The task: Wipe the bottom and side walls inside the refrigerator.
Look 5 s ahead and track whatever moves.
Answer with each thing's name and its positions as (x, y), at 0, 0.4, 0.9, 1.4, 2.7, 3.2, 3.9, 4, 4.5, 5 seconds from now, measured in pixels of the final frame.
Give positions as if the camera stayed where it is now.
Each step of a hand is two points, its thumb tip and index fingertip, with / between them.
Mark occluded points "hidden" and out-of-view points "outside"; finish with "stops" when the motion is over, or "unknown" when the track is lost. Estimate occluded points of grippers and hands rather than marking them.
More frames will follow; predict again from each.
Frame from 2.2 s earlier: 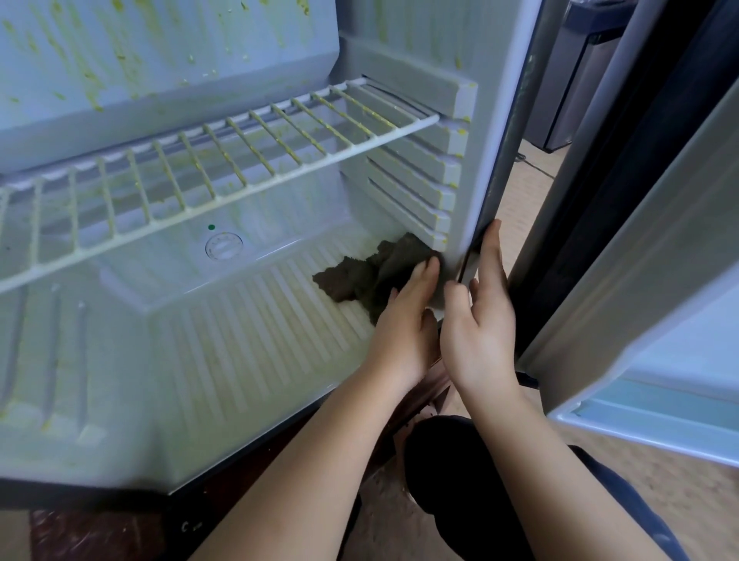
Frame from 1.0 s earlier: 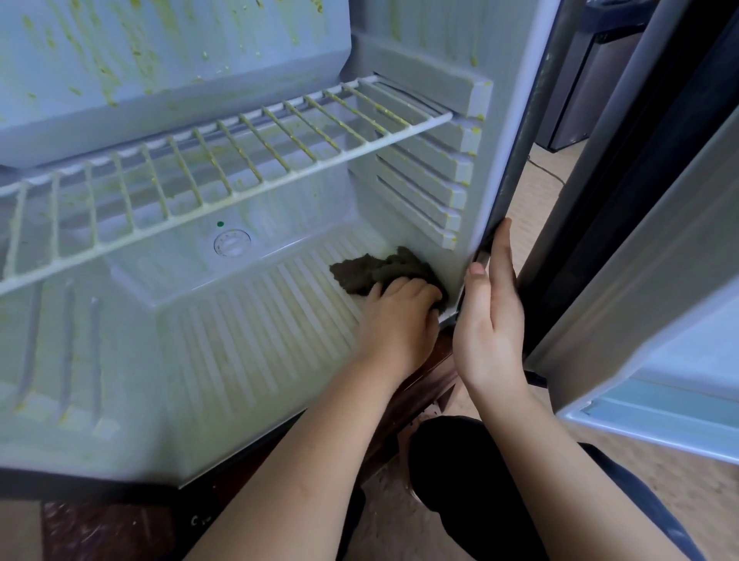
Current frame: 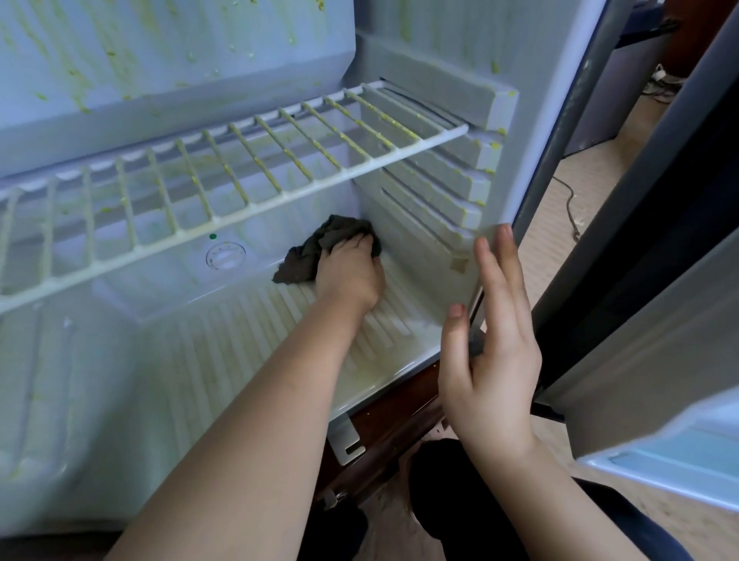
dark olive cleaning cloth: (327, 246) (379, 294) (383, 280) (363, 222) (376, 237) (375, 218) (401, 262) (392, 246) (440, 315) (472, 310)
left hand: (373, 250)/(366, 229) (427, 329)/(433, 322) (394, 299)/(379, 264) (355, 216)/(334, 197) (361, 213)/(355, 202) (378, 212)/(363, 193) (398, 258)/(391, 226) (394, 253)/(386, 216) (428, 304)/(433, 290) (408, 269)/(445, 239)
right hand: (465, 306)/(483, 240) (468, 304)/(489, 233) (473, 302)/(483, 237) (474, 300)/(475, 237) (479, 300)/(478, 241) (477, 301)/(476, 240) (478, 300)/(481, 241) (477, 300)/(478, 242) (445, 345)/(464, 298) (480, 342)/(477, 299)

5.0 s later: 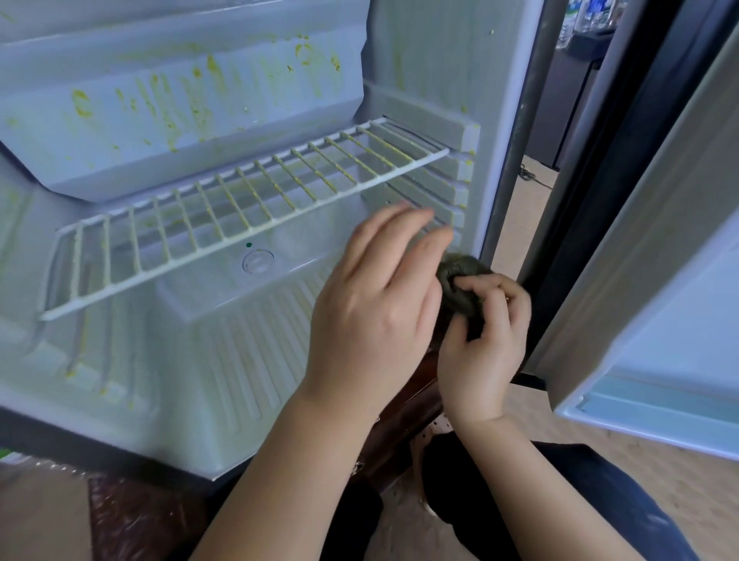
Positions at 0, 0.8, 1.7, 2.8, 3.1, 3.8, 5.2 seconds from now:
dark olive cleaning cloth: (462, 291) (492, 237) (485, 193) (285, 384) (223, 338) (215, 426) (229, 438)
left hand: (405, 248)/(431, 227) (335, 262)/(337, 204) (334, 274)/(340, 223) (9, 416)/outside (17, 413)/(16, 386) (14, 412)/(38, 398) (3, 429)/(46, 413)
right hand: (470, 318)/(465, 282) (457, 277)/(491, 223) (470, 248)/(498, 181) (284, 370)/(274, 335) (220, 308)/(218, 290) (195, 404)/(170, 381) (245, 445)/(234, 455)

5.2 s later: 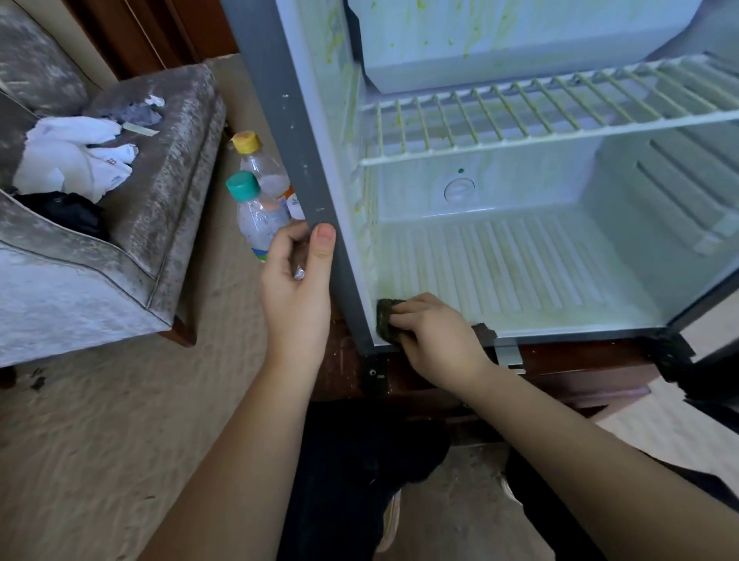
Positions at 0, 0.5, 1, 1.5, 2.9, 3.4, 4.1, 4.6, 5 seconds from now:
dark olive cleaning cloth: (396, 322) (389, 266) (399, 289) (371, 310) (365, 277) (352, 249) (375, 292) (366, 291) (379, 304)
left hand: (325, 227)/(330, 234) (323, 224)/(326, 231) (323, 233)/(326, 238) (323, 231)/(329, 234) (321, 236)/(330, 232) (328, 234)/(327, 231) (320, 232)/(324, 247) (321, 232)/(323, 269) (318, 235)/(329, 247)
right hand: (406, 332)/(395, 336) (395, 236)/(384, 232) (386, 264)/(380, 248) (366, 301)/(375, 279) (361, 260)/(361, 232) (358, 227)/(361, 182) (378, 295)/(374, 264) (369, 292)/(370, 273) (378, 309)/(377, 288)

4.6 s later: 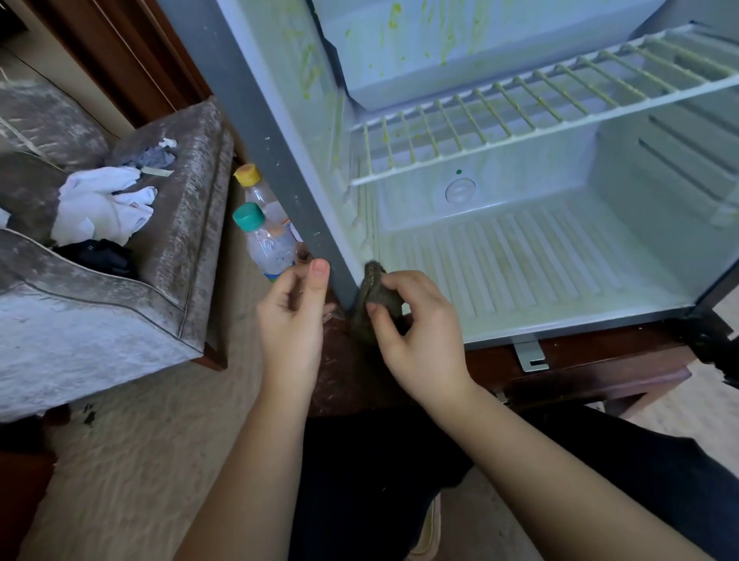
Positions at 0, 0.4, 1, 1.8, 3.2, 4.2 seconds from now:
dark olive cleaning cloth: (374, 304) (389, 314) (384, 287) (399, 286) (388, 320) (403, 348)
left hand: (322, 253)/(329, 287) (319, 257)/(333, 266) stops
right hand: (377, 305)/(376, 286) (388, 319)/(385, 299) (390, 299)/(378, 270) (401, 274)/(375, 247) (397, 321)/(375, 291) (408, 336)/(387, 311)

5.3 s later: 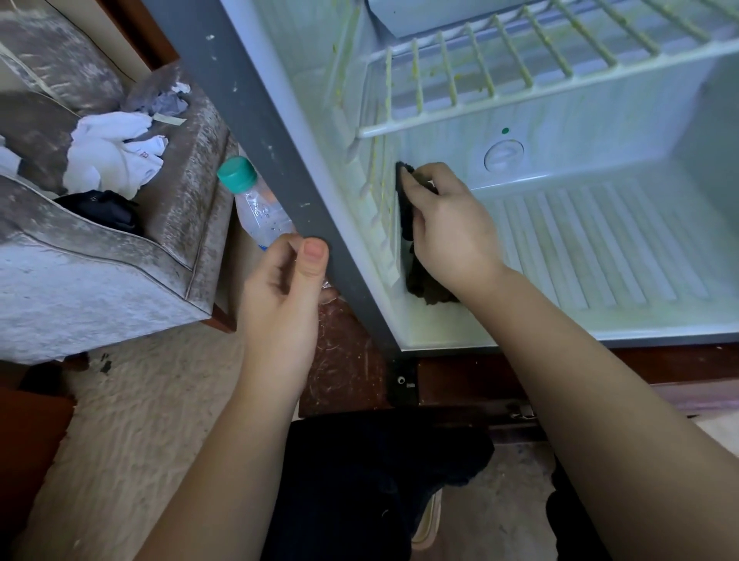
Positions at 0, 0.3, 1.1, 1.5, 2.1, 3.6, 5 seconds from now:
dark olive cleaning cloth: (416, 241) (426, 242) (432, 243) (431, 238) (435, 233) (415, 264) (453, 312)
right hand: (425, 208)/(403, 164) (413, 186)/(408, 168) (404, 188)/(399, 171) (430, 171)/(439, 153) (416, 165)/(416, 147) (399, 240)/(420, 218) (461, 268)/(464, 262)

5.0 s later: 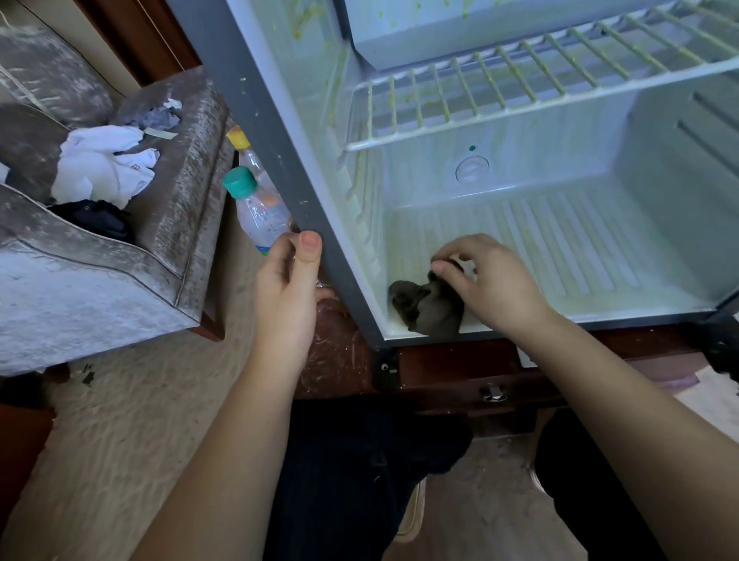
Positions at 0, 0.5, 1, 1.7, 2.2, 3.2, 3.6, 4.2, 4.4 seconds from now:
dark olive cleaning cloth: (428, 303) (426, 283) (389, 201) (394, 230) (409, 208) (404, 205) (390, 172) (397, 241) (401, 216)
left hand: (310, 231)/(325, 240) (310, 230)/(324, 237) (308, 230)/(324, 238) (310, 225)/(331, 227) (306, 226)/(326, 223) (312, 217)/(330, 225) (317, 223)/(329, 229) (312, 230)/(331, 230) (310, 225)/(326, 223)
right hand: (435, 264)/(438, 259) (427, 284)/(438, 269) (379, 205)/(375, 188) (394, 226)/(387, 207) (418, 192)/(419, 185) (404, 193)/(415, 173) (388, 150)/(380, 138) (396, 239)/(379, 213) (403, 210)/(406, 189)

